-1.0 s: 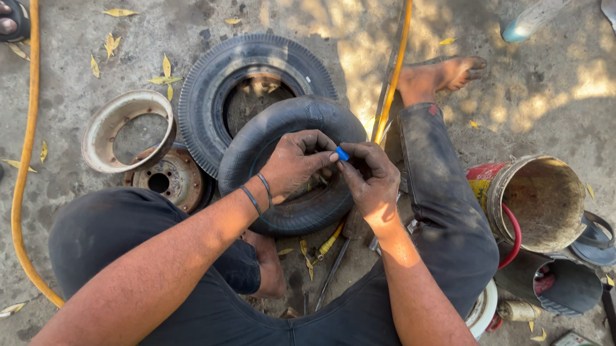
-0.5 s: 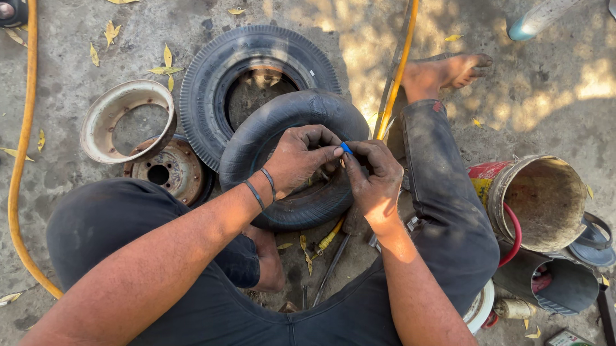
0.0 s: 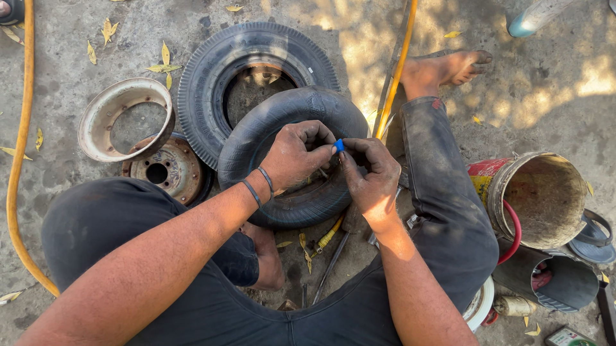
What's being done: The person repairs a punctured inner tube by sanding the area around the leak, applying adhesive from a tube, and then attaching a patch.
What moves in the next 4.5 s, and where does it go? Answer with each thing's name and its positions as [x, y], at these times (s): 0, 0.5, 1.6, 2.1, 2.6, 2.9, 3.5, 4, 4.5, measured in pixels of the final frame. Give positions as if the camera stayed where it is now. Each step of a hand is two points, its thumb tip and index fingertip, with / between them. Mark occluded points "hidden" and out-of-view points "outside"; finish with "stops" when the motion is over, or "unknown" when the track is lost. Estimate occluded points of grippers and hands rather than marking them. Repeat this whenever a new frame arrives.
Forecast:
small round repair patch: [340, 146] [336, 156] [336, 160] [339, 155] [335, 155] [336, 155] [350, 99] [323, 103] [321, 104]
blue patch backing piece: hidden hidden hidden hidden hidden [322, 144] [286, 102] [285, 107] hidden
left hand: [337, 149]/[336, 148] [331, 160]/[333, 154] [331, 156]/[336, 151] [333, 156]/[340, 149] [331, 151]/[333, 149] [316, 140]/[315, 138] [295, 132]/[273, 94] [293, 138]/[273, 98] [306, 116]/[288, 89]
right hand: [341, 153]/[344, 143] [339, 160]/[340, 156] [345, 161]/[342, 158] [343, 156]/[340, 154] [338, 158]/[336, 157] [347, 155]/[343, 155] [357, 106]/[358, 104] [329, 112]/[332, 106] [348, 116]/[343, 108]

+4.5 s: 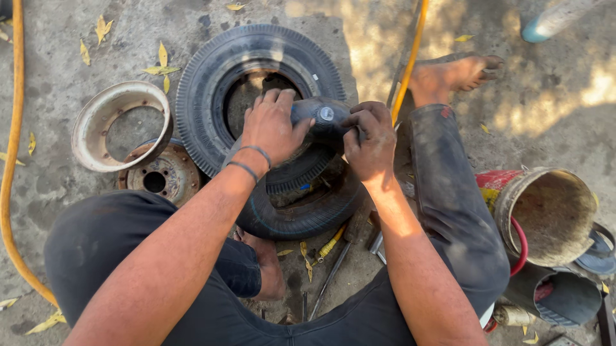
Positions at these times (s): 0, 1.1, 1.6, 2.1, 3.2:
black rubber inner tube: [302, 169] [298, 190] [299, 188] [302, 131] [309, 76]
small round repair patch: [326, 113] [307, 144] hidden hidden [312, 130]
brown wooden block: [358, 224] [358, 224] [358, 224] [358, 224] [361, 168]
left hand: [309, 124]/[292, 95] [308, 150]/[306, 136] [322, 135]/[303, 133] [224, 58]/[228, 61] [311, 112]/[300, 126]
right hand: [354, 128]/[349, 119] [330, 187]/[335, 173] [340, 178]/[342, 169] [400, 152]/[397, 154] [388, 179]/[389, 165]

